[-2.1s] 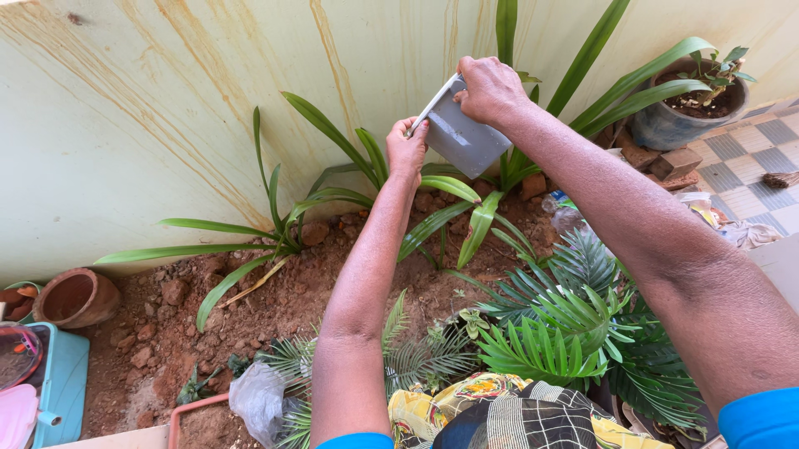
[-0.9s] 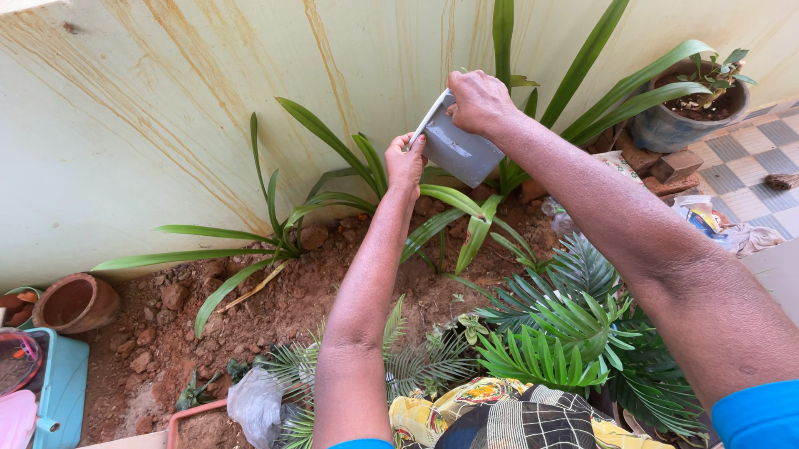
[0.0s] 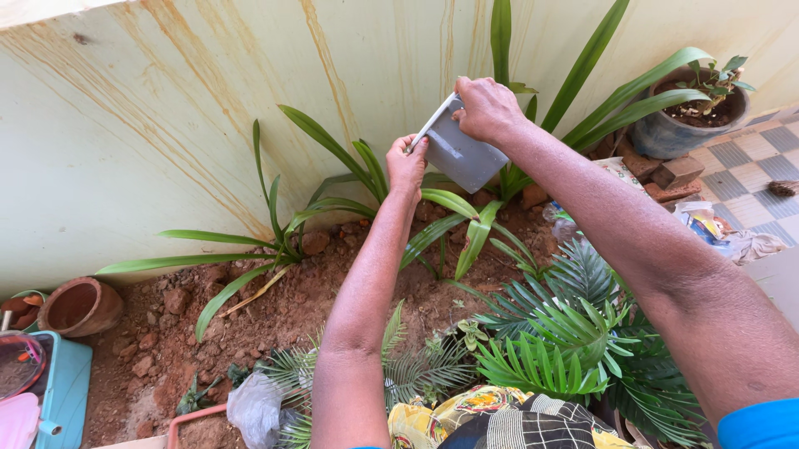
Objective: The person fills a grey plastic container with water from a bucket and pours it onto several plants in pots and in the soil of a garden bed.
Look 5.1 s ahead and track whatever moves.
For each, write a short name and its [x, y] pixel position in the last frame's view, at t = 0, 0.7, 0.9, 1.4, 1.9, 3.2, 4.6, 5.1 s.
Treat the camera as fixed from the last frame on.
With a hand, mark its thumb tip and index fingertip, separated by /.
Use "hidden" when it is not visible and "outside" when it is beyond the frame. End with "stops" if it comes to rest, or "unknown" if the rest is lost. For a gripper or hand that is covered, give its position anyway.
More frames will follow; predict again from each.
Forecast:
grey plastic mug with white rim: [461, 145] [463, 148] [463, 149] [463, 150] [464, 152] stops
left hand: [426, 139]/[422, 137] [427, 143]/[424, 143] [428, 144]/[423, 144] [428, 145]/[424, 146] [429, 146]/[425, 147] [430, 151]/[426, 149] stops
right hand: [458, 118]/[462, 95] [458, 123]/[463, 99] [459, 124]/[463, 101] [459, 125]/[466, 106] [458, 127]/[466, 108] [462, 131]/[467, 109] stops

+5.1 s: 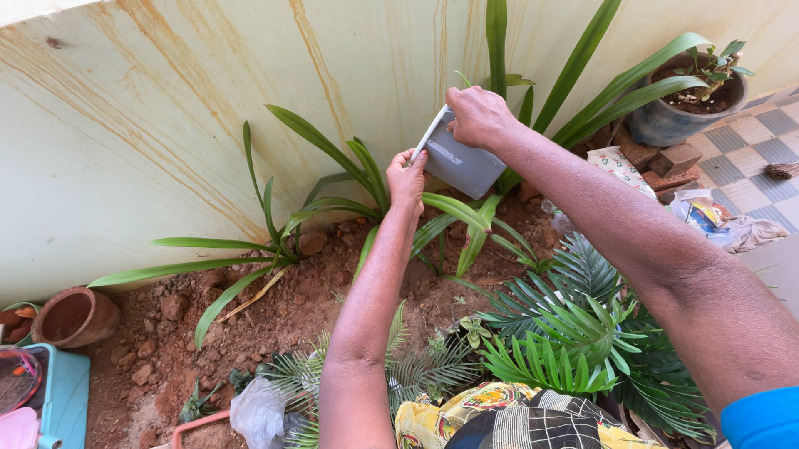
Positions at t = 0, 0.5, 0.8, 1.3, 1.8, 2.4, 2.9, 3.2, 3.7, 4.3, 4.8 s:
right hand: [453, 129]/[458, 108] [463, 143]/[467, 104] [466, 149]/[485, 132] [468, 139]/[484, 126] [470, 129]/[487, 115] [471, 125]/[487, 111] [470, 126]/[482, 113] [468, 125]/[480, 112] [470, 124]/[484, 107] [473, 126]/[488, 111] [475, 127]/[488, 114]

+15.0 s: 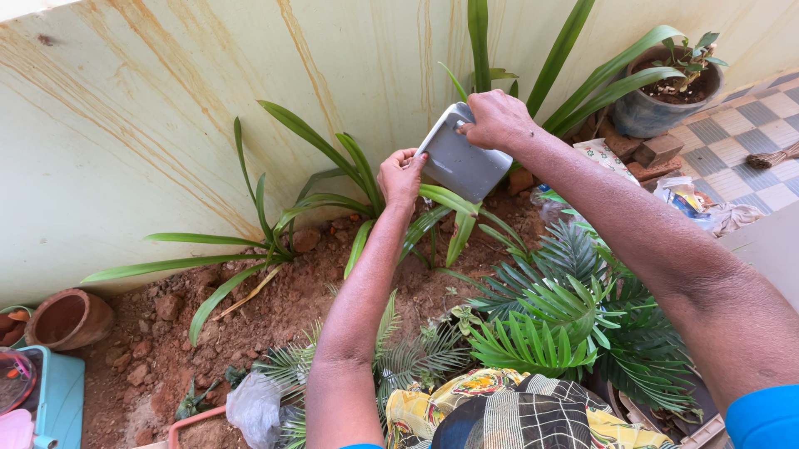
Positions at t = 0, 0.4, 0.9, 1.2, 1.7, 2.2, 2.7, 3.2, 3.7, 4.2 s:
left hand: [425, 155]/[419, 153] [426, 156]/[420, 152] [427, 156]/[421, 152] [427, 158]/[421, 154] [427, 161]/[420, 158] [427, 161]/[421, 158] [426, 160]/[420, 157] [427, 156]/[421, 153] [429, 152]/[423, 149] [454, 148]/[443, 139]
right hand: [463, 133]/[478, 121] [464, 133]/[479, 118] [465, 132]/[481, 119] [465, 134]/[480, 120] [462, 135]/[477, 123] [462, 135]/[477, 124] [461, 135]/[476, 123] [464, 132]/[480, 119] [465, 121]/[477, 108] [443, 128]/[452, 129]

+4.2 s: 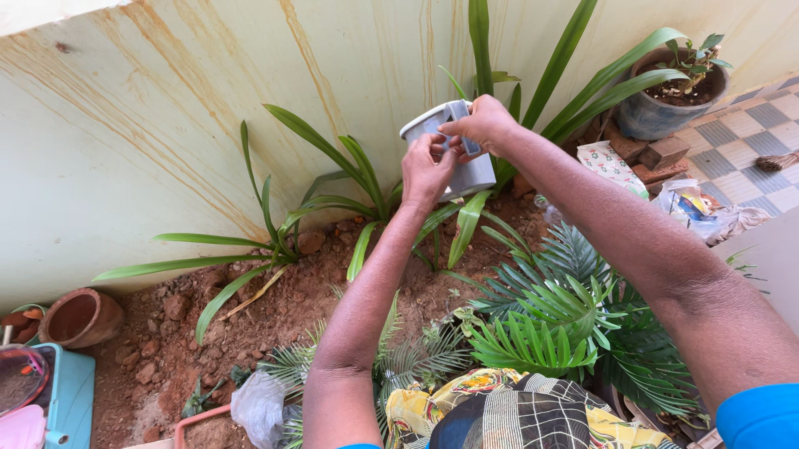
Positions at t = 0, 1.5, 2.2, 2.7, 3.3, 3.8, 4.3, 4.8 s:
grey plastic mug with white rim: [449, 150] [422, 177] [409, 171] [390, 160] [382, 143] [383, 137] [381, 133] [378, 130]
left hand: [453, 149]/[442, 140] [424, 166]/[413, 158] [407, 162]/[398, 149] [386, 148]/[376, 134] [379, 126]/[372, 110] [381, 121]/[374, 104] [383, 117]/[376, 99] [388, 117]/[380, 97]
right hand: [442, 129]/[451, 130] [435, 154]/[431, 142] [437, 144]/[434, 137] [422, 140]/[422, 135] [415, 123]/[416, 122] [417, 121]/[417, 118] stops

